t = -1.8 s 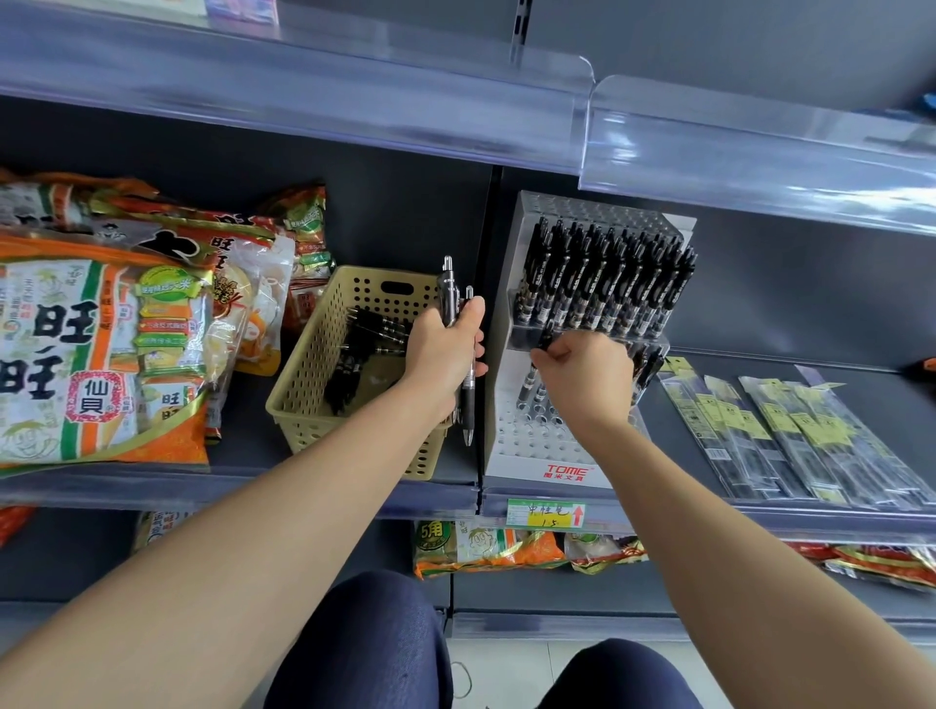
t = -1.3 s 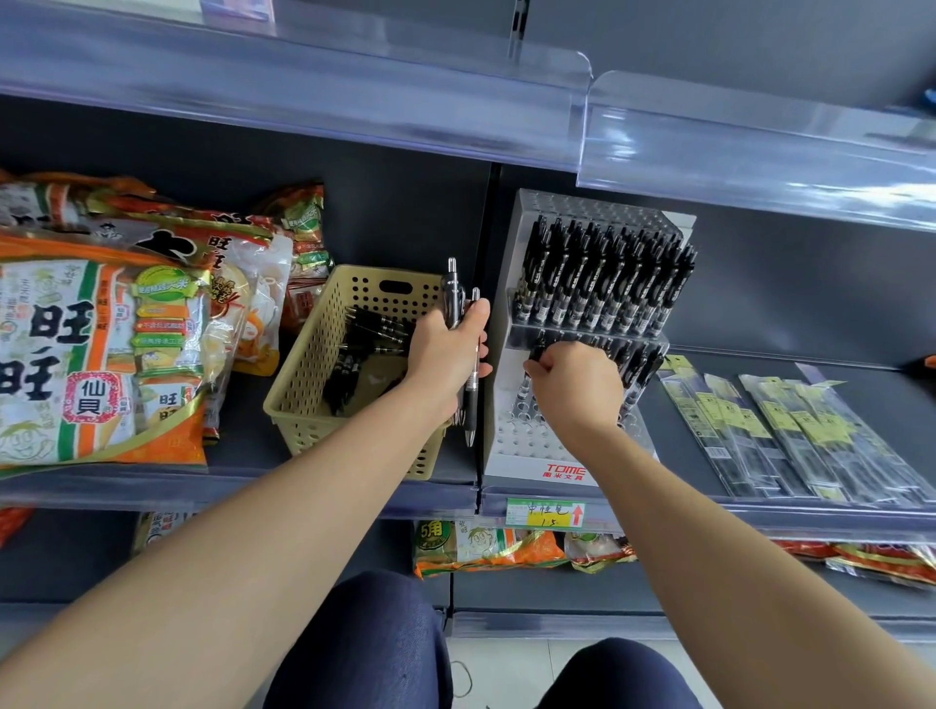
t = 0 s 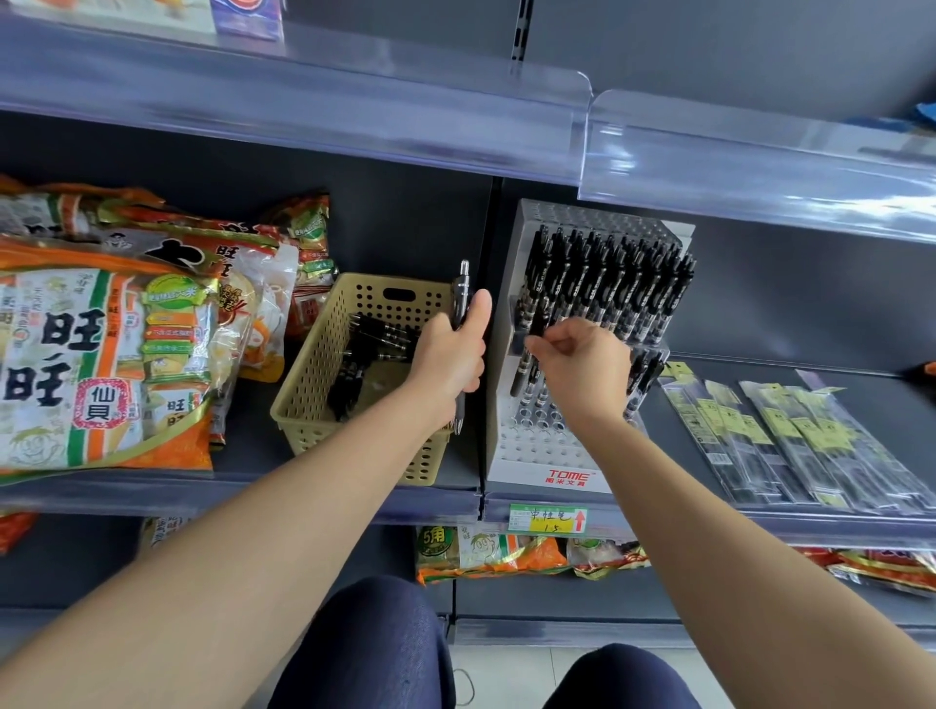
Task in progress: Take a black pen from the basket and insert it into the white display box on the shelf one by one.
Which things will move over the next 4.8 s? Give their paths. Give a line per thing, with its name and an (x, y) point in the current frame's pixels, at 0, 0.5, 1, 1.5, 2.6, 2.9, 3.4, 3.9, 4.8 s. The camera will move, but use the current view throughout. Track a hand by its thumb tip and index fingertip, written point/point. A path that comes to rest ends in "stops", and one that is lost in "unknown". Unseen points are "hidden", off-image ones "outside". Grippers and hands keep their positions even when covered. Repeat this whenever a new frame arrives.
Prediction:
black pen: (529, 351) (521, 377) (516, 382) hidden hidden hidden hidden hidden hidden
black pen: (461, 351) (469, 353) (471, 353) (522, 345) (664, 374) (660, 381) (646, 403) hidden hidden
black pen: (461, 336) (461, 338) (457, 343) (485, 341) (582, 388) (586, 392) (587, 392) (602, 402) (660, 378)
left hand: (486, 292)/(485, 323) (480, 318)/(480, 318) (481, 320)/(477, 324) (522, 315)/(542, 305) (595, 362)/(598, 366) (603, 366)/(601, 359) (607, 367)/(605, 360) (626, 386)/(615, 372) (585, 399)/(585, 390)
right hand: (533, 333)/(539, 342) (521, 360)/(532, 380) (513, 367)/(532, 397) (513, 335)/(510, 329) (669, 364)/(674, 365) (665, 371)/(670, 374) (651, 399)/(667, 426) (649, 343)/(638, 383) (669, 336)/(671, 346)

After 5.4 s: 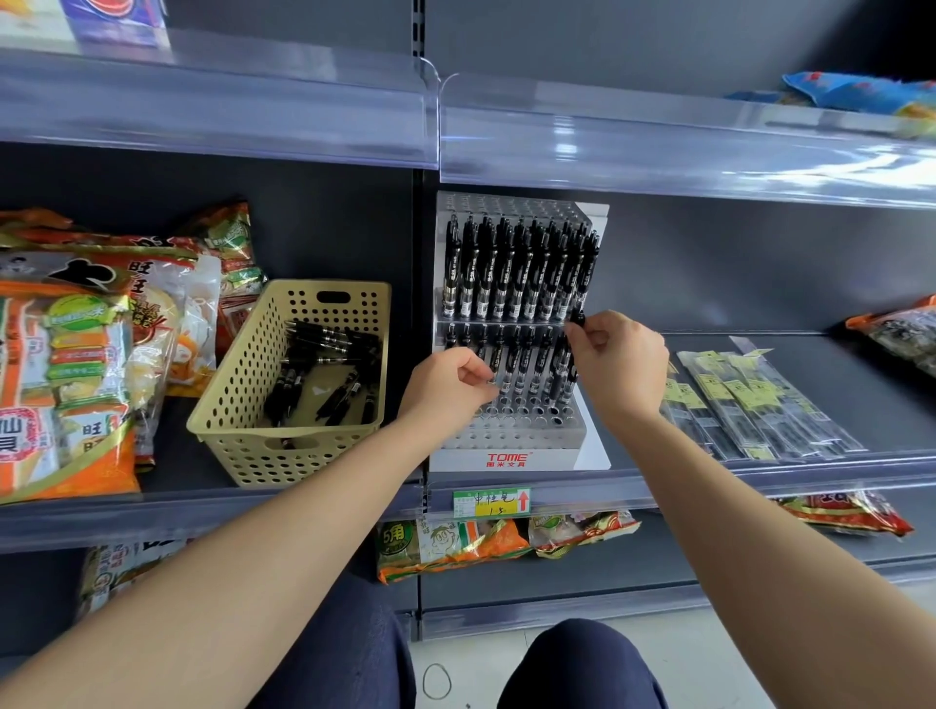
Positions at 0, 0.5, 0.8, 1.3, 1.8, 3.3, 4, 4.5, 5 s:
black pen: (569, 358) (564, 377) hidden hidden hidden hidden hidden hidden hidden
bunch of black pens: (292, 377) (292, 377) (292, 377) (292, 377) (316, 375) (258, 270) (266, 276) (324, 297) (403, 346)
black pen: hidden hidden hidden hidden hidden (331, 340) (359, 294) (380, 294) (424, 303)
left hand: (499, 385)/(495, 375) (492, 384)/(491, 375) (478, 368)/(475, 359) (318, 368)/(332, 354) (388, 402)/(340, 365) (299, 248)/(293, 248) (310, 265)/(309, 261) (372, 294)/(383, 276) (453, 352)/(458, 344)
right hand: (575, 316)/(582, 331) (564, 354)/(580, 386) (528, 355)/(564, 393) (371, 363)/(375, 366) (380, 352)/(376, 363) (299, 347)/(320, 340) (381, 274)/(383, 284) (382, 313)/(383, 291) (453, 315)/(449, 301)

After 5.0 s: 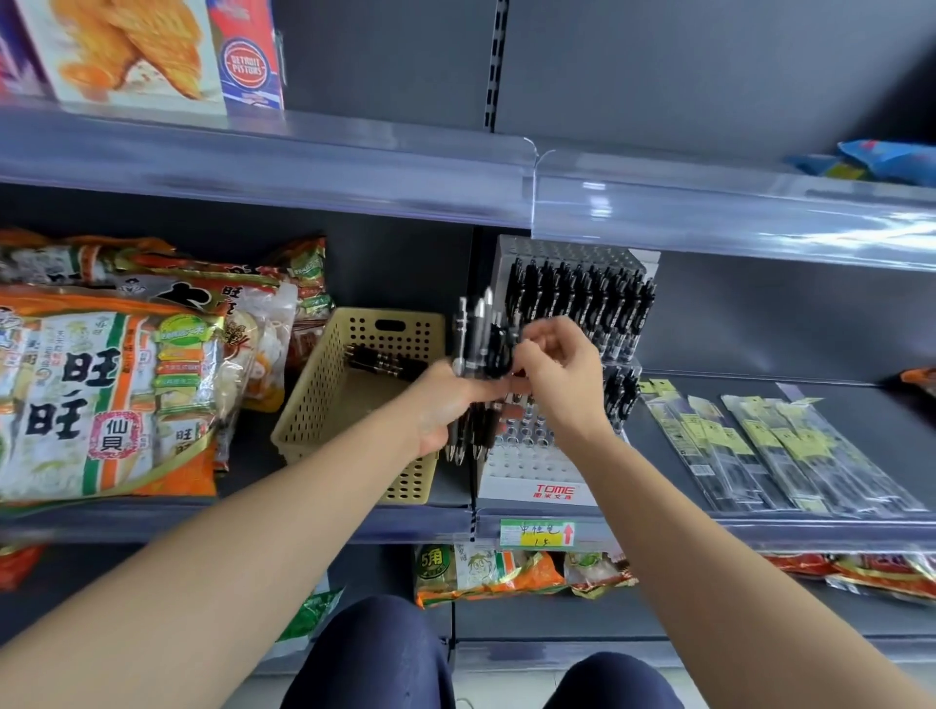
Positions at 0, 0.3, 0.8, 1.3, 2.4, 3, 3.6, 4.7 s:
bunch of black pens: (475, 377) (510, 407) (522, 402) (482, 370) (483, 390) (495, 396) (494, 396) (502, 397)
black pen: (491, 337) (517, 344) (563, 356) (535, 357) (598, 373) (601, 387) (599, 413) hidden
black pen: hidden hidden hidden hidden (511, 398) (516, 408) (514, 409) (575, 376)
left hand: (516, 384)/(520, 377) (543, 423)/(551, 414) (564, 436)/(572, 415) (527, 331)/(518, 351) (533, 376)/(467, 363) (542, 387)/(475, 373) (539, 388)/(475, 377) (545, 365)/(509, 384)
right hand: (519, 350)/(516, 337) (511, 348)/(521, 353) (588, 299)/(612, 321) (556, 359)/(556, 367) (594, 336)/(611, 347) (601, 360)/(614, 368) (592, 392)/(603, 411) (589, 344)/(595, 344)

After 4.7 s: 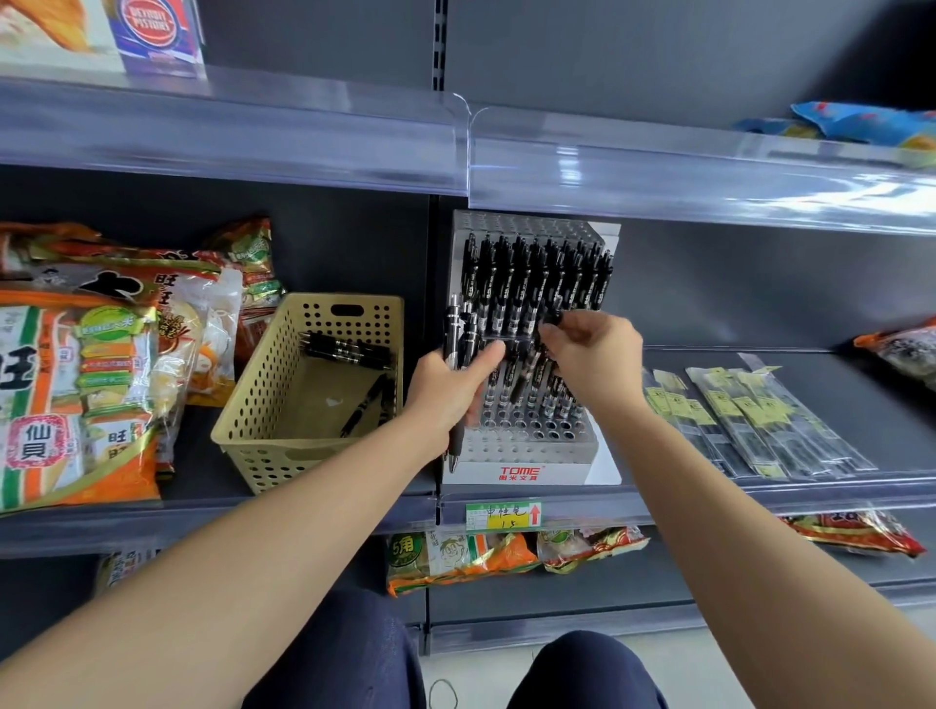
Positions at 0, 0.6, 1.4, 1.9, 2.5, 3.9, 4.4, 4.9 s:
bunch of black pens: (459, 380) (459, 386) (464, 382) (452, 375) (452, 376) (458, 375) (451, 363) (446, 367)
black pen: (534, 355) (542, 383) hidden hidden hidden hidden hidden hidden
black pen: hidden hidden (491, 394) (538, 359) (528, 372) (522, 394) hidden hidden
left hand: (502, 345)/(469, 367) (485, 348)/(454, 356) (516, 367)/(474, 360) (479, 340)/(472, 354) (475, 334)/(468, 361) (509, 352)/(472, 352) (506, 335)/(461, 342) (465, 330)/(446, 332)
right hand: (547, 322)/(553, 321) (547, 358)/(551, 367) (512, 332)/(513, 372) (541, 327)/(550, 331) (535, 330)/(543, 341) (517, 370)/(542, 404) (503, 327)/(510, 336) (509, 350)/(527, 372)

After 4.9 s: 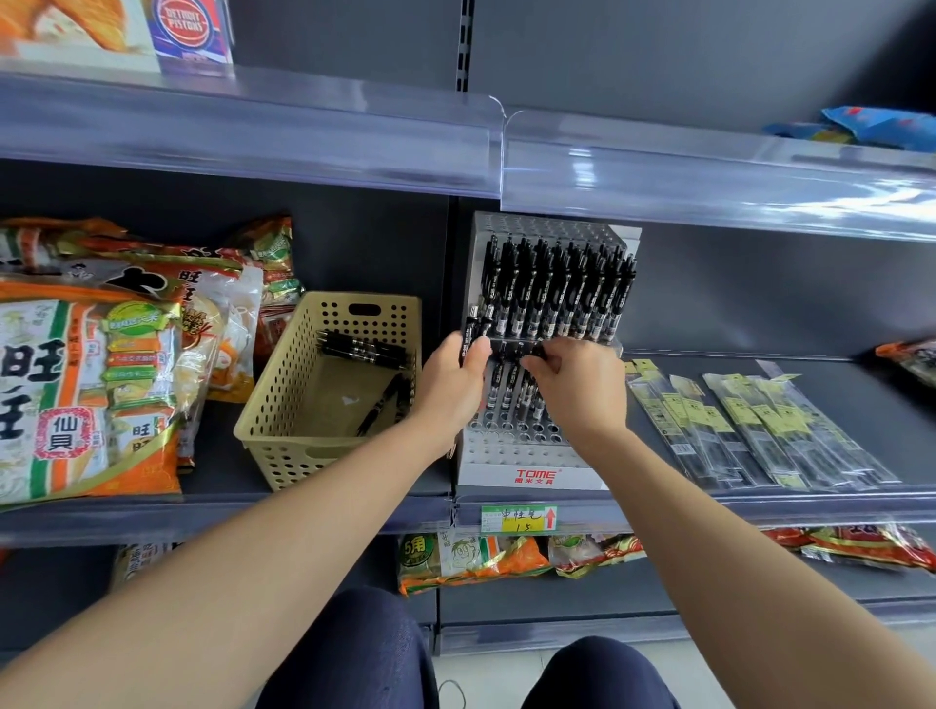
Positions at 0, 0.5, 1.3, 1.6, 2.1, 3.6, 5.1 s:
black pen: hidden hidden hidden hidden hidden (473, 361) (493, 388)
left hand: (486, 332)/(465, 333) (488, 332)/(476, 337) (513, 341)/(492, 340) (505, 350)/(503, 363) (470, 341)/(479, 337) (488, 355)/(480, 339) (420, 364)/(425, 357)
right hand: (529, 352)/(547, 375) (521, 355)/(538, 345) (518, 325)/(517, 344) (502, 335)/(511, 343) (526, 326)/(538, 331) (511, 361)/(524, 400) (498, 361)/(524, 389)

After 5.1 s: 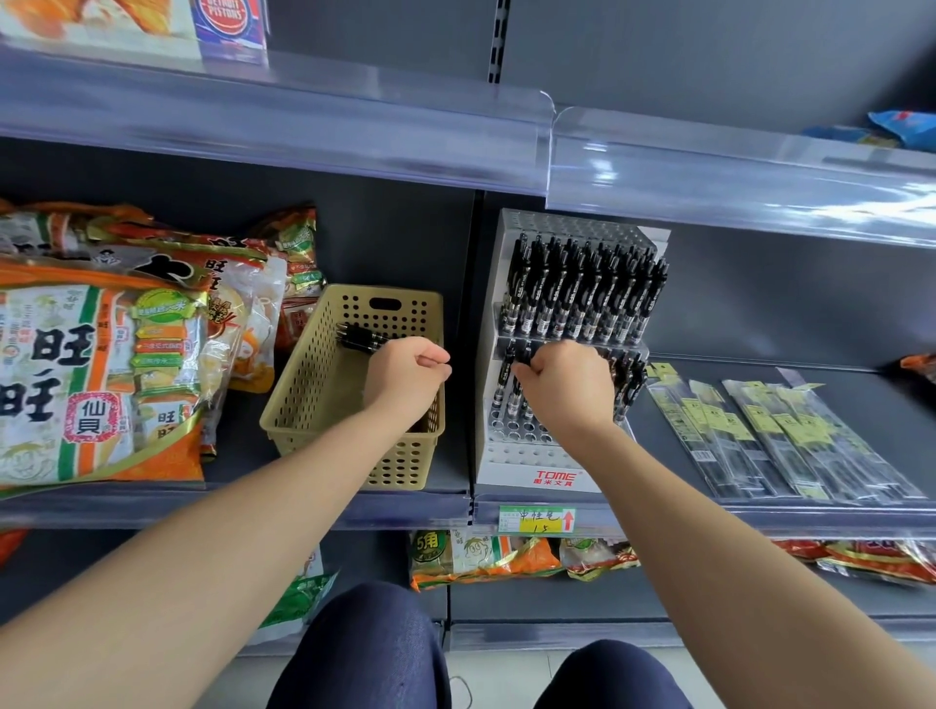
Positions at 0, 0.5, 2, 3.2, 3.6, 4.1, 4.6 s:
beige plastic basket: (361, 386) (361, 386) (374, 369) (356, 355) (370, 360) (382, 369) (383, 382)
bunch of black pens: (374, 341) (374, 341) (377, 335) (360, 309) (391, 342) (371, 434) (382, 354)
left hand: (444, 360)/(449, 354) (379, 371)/(399, 365) (399, 339)/(387, 338) (379, 288)/(378, 292) (418, 349)/(419, 350) (397, 467)/(389, 443) (430, 367)/(397, 357)
right hand: (523, 360)/(551, 390) (453, 377)/(478, 401) (436, 368)/(429, 378) (433, 377)/(428, 385) (441, 366)/(431, 370) (455, 376)/(445, 383) (457, 378)/(446, 387)

